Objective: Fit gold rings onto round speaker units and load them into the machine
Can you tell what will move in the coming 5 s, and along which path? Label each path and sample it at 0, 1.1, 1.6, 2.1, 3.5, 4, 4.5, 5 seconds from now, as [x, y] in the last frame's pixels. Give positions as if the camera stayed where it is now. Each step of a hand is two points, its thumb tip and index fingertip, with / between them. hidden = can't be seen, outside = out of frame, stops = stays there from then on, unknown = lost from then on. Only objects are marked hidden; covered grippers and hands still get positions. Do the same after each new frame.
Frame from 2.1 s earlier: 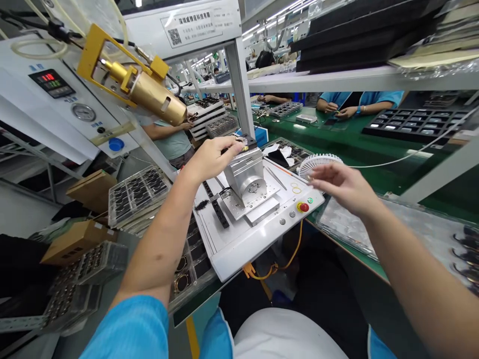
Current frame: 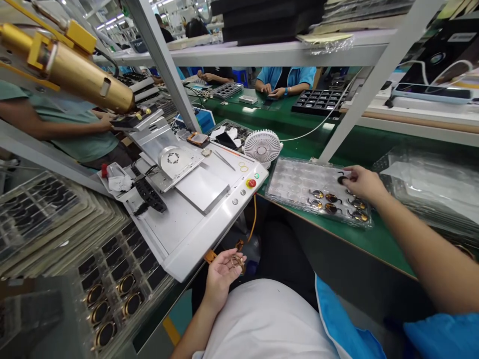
gold ring: [237, 261] [225, 267] [226, 281] [237, 274] [226, 267] [224, 268] [225, 269] [220, 262]
round black speaker unit: [343, 181] [226, 245] [215, 246] [233, 236] [226, 267] [224, 268] [225, 269] [219, 262]
left hand: [239, 266]/[236, 252] [224, 278]/[229, 246] [234, 295]/[216, 248] [252, 294]/[233, 247] [233, 286]/[218, 257] [232, 286]/[218, 257] [233, 286]/[220, 258] [229, 274]/[212, 247]
right hand: [336, 177]/[335, 174] [227, 228]/[235, 229] [226, 204]/[234, 205] [228, 238]/[229, 237] [225, 271]/[231, 255] [215, 273]/[232, 255] [214, 273]/[236, 268] [222, 182]/[233, 186]

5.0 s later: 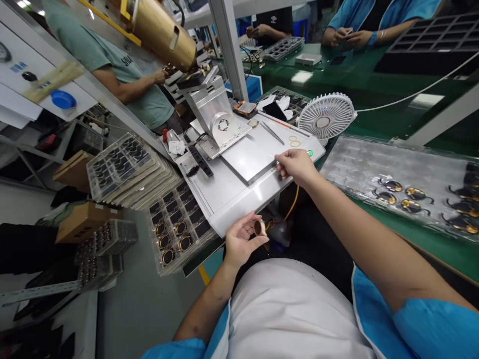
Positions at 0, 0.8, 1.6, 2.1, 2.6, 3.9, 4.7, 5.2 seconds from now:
gold ring: [260, 228] [259, 223] [206, 230] [179, 233] hidden hidden hidden hidden
gold ring: [196, 78] [196, 78] [196, 78] [196, 78] [196, 78] [320, 144] [307, 174] [282, 227]
gold ring: [180, 227] [180, 227] [180, 227] [176, 227] [171, 227] [210, 71] [214, 44] [214, 44]
round black speaker unit: [258, 228] [259, 223] [206, 230] [179, 233] hidden hidden hidden hidden
left hand: [268, 241]/[253, 213] [269, 234]/[253, 209] [271, 234]/[268, 228] [194, 231]/[186, 232] [182, 220]/[178, 231] [241, 123]/[230, 91] [268, 228]/[268, 221] [281, 236]/[276, 217]
right hand: [269, 153]/[280, 158] [261, 223]/[270, 227] unknown

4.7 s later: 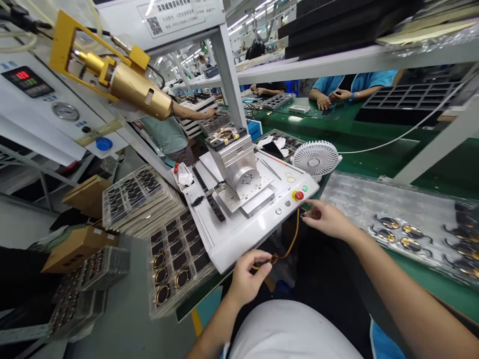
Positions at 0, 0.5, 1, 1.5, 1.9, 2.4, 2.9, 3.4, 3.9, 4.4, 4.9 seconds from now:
gold ring: [305, 208] [282, 263] [269, 269] [274, 266] [283, 283] [276, 290] [264, 280] [278, 283] [282, 285] [273, 275] [267, 273]
round black speaker unit: hidden [470, 214] [471, 213] [463, 226] [347, 234] [271, 252] [258, 253] [256, 242] [272, 248] [276, 252] [264, 267]
left hand: [269, 264]/[270, 256] [282, 273]/[278, 251] [266, 272]/[264, 257] [274, 271]/[271, 257] [289, 299]/[284, 262] [277, 308]/[276, 254] [263, 292]/[265, 248] [287, 300]/[272, 251] [292, 307]/[282, 259] [282, 295]/[275, 259] [275, 295]/[263, 259]
right hand: [300, 221]/[298, 202] [283, 285]/[282, 250] [451, 206]/[462, 208] [468, 233]/[458, 227] [348, 232]/[341, 217] [284, 254]/[279, 258] [268, 190]/[275, 189] [266, 252]/[265, 241] [276, 250]/[277, 249] [279, 255]/[287, 258] [266, 277]/[279, 268]

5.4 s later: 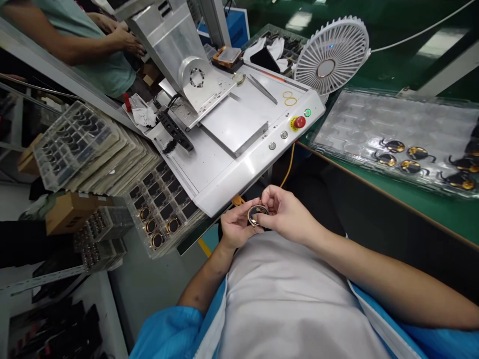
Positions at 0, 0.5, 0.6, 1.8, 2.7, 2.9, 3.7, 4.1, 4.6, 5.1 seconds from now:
gold ring: [257, 215] [257, 215] [258, 215] [250, 201] hidden hidden hidden hidden hidden hidden
gold ring: hidden hidden hidden outside outside outside outside outside outside [319, 118]
gold ring: [173, 225] [173, 225] [173, 225] [173, 225] [173, 225] [173, 225] [160, 229] [145, 179] outside outside
round black speaker unit: [257, 215] [257, 215] [258, 215] [250, 201] hidden hidden hidden hidden hidden hidden
left hand: [265, 231]/[250, 203] [264, 229]/[249, 204] [264, 230]/[250, 205] [261, 212]/[244, 188] [261, 213]/[258, 204] [258, 214]/[255, 209] [170, 227]/[164, 238] [172, 191]/[157, 174] outside [213, 44]/outside
right hand: [256, 219]/[264, 205] [247, 219]/[267, 214] [247, 218]/[268, 214] [248, 204]/[262, 205] [454, 172]/[451, 190] unknown

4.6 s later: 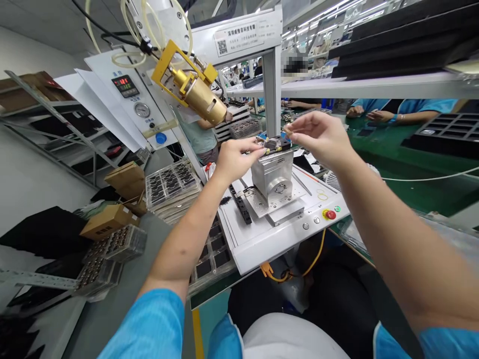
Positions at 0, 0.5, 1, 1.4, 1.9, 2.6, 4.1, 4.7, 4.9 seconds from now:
gold ring: [288, 134] [351, 216] [336, 228] [305, 273] [292, 275] [301, 286] [296, 290] stops
round black speaker unit: [438, 265] [438, 265] [438, 265] [438, 265] [417, 261] [388, 257] [289, 251] [302, 256] [303, 257]
left hand: [262, 152]/[263, 151] [287, 170]/[277, 148] [282, 263]/[280, 254] [296, 283]/[295, 264] [296, 280]/[292, 263] [307, 301]/[303, 273] [306, 309]/[289, 255] [310, 316]/[305, 270] [307, 315]/[304, 270]
right hand: [283, 139]/[290, 130] [335, 217]/[337, 202] [326, 231]/[334, 207] [307, 282]/[308, 249] [392, 251]/[398, 252] [388, 255]/[387, 241] [286, 255]/[285, 244] [298, 259]/[298, 257] [300, 257]/[302, 261]

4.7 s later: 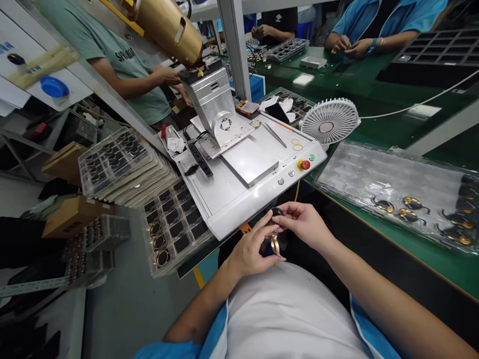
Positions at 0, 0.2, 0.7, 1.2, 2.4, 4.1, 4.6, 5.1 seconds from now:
gold ring: [275, 244] [273, 244] [262, 234] [263, 238] [256, 227] hidden [160, 263] hidden
gold ring: [162, 257] [162, 257] [162, 257] [162, 257] [162, 257] [162, 257] [174, 244] [188, 227]
round black speaker unit: [275, 213] [277, 214] [264, 235] [266, 238] [257, 229] hidden [155, 265] hidden
left hand: [284, 262]/[279, 225] [282, 262]/[278, 226] [267, 252]/[258, 223] [268, 256]/[258, 226] [261, 238]/[254, 220] [266, 244]/[264, 239] [175, 273]/[166, 267] [185, 239]/[182, 243]
right hand: [271, 218]/[272, 215] [273, 216]/[276, 217] [261, 240]/[274, 233] [264, 240]/[271, 227] [272, 157]/[282, 164] unknown

